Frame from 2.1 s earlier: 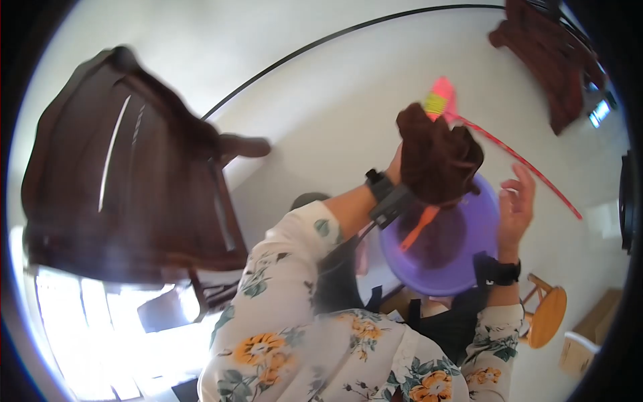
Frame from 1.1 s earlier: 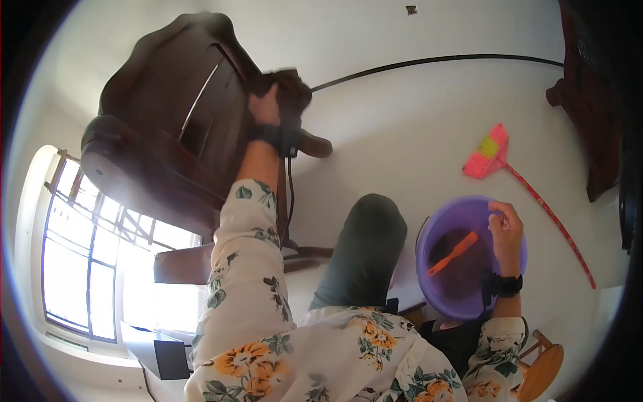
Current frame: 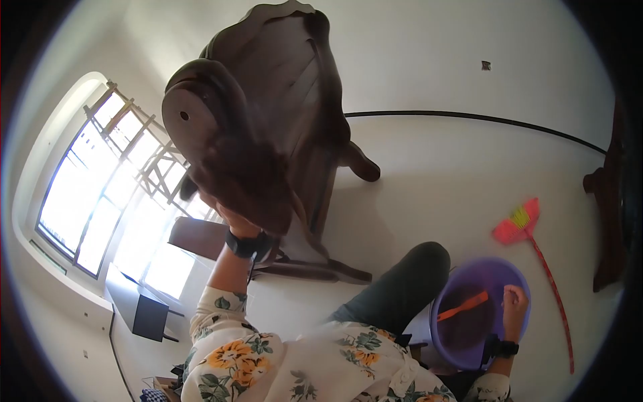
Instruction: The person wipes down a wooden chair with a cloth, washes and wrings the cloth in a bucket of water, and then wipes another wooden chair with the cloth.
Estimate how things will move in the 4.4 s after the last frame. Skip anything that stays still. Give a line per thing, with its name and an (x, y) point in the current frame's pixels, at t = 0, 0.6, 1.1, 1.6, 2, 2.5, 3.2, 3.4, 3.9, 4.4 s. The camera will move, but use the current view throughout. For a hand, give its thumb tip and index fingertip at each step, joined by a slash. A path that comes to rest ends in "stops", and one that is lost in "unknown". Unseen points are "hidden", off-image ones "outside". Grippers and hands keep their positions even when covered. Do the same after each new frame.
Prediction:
brown cloth: (246, 183) (185, 141) (173, 164) (247, 221) (290, 244) (312, 255) (362, 260) (390, 212) (512, 254) (500, 291)
left hand: (246, 182)/(238, 158) (205, 157)/(187, 138) (202, 170)/(178, 155) (270, 233)/(251, 220) (288, 247)/(282, 235) (315, 271)/(321, 264) (359, 259)/(353, 245) (383, 200)/(388, 197) (514, 236)/(521, 243) (499, 280)/(504, 283)
right hand: (507, 292)/(506, 289) (504, 295)/(501, 294) (499, 296)/(497, 294) (497, 296)/(496, 294) (492, 299)/(492, 295) (490, 298)/(489, 295) (490, 298)/(490, 295) (485, 309)/(485, 304) (517, 289)/(519, 282) (511, 291)/(512, 288)

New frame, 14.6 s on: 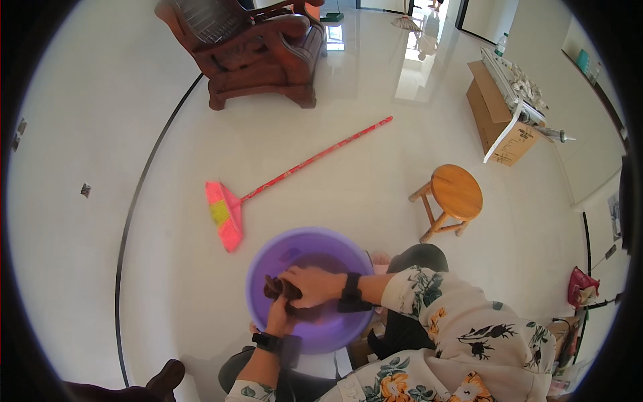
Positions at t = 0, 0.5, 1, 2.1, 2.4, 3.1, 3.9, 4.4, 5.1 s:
brown cloth: (286, 291) (287, 293) (286, 292) (287, 292) (287, 291) (286, 292) (285, 292) (285, 291) (265, 295)
left hand: (286, 290)/(295, 283) (288, 291)/(294, 283) (288, 290)/(296, 284) (289, 289)/(295, 281) (288, 290)/(294, 282) (287, 288)/(296, 282) (284, 288)/(296, 281) (286, 289)/(295, 281) (251, 286)/(266, 276)

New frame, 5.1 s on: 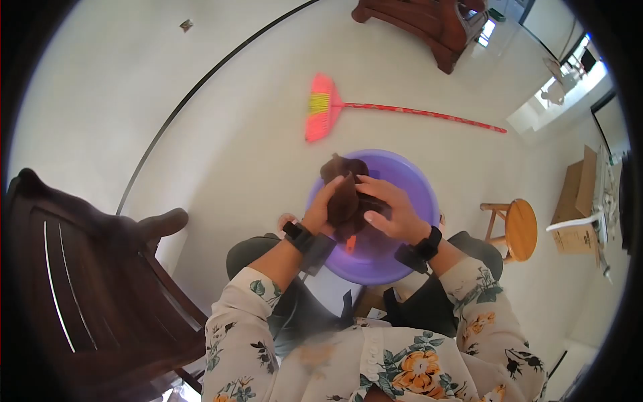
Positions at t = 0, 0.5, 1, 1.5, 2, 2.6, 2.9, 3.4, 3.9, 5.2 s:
brown cloth: (348, 194) (355, 200) (361, 196) (352, 191) (343, 186) (306, 193) (341, 201) (337, 192) (338, 186) (332, 212)
left hand: (336, 177)/(353, 178) (348, 173)/(359, 166) (390, 197)/(382, 191) (356, 157)/(365, 179) (327, 155)/(346, 161) (307, 163)/(327, 189) (363, 203)/(366, 203) (337, 180)/(350, 173) (321, 162)/(340, 163) (321, 178)/(338, 198)
right hand: (367, 214)/(362, 184) (377, 192)/(372, 173) (399, 185)/(400, 121) unknown

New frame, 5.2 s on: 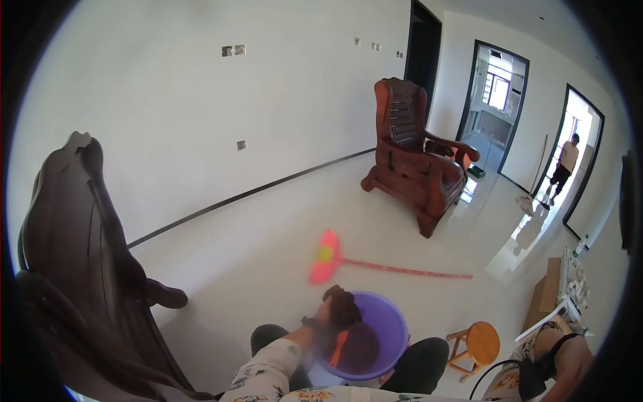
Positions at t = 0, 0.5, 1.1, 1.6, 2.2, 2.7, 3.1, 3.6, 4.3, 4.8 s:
brown cloth: (342, 308) (342, 309) (348, 303) (353, 306) (351, 317) (347, 320) (350, 315) (347, 318) (350, 317) (352, 315)
left hand: (339, 289)/(346, 300) (341, 302)/(346, 300) (336, 291)/(349, 291) (342, 292)/(353, 294) (356, 320)/(356, 317) (346, 331)/(351, 324) (352, 329)/(354, 318) (351, 332)/(351, 324) (350, 329)/(356, 319) (348, 324)/(348, 319)

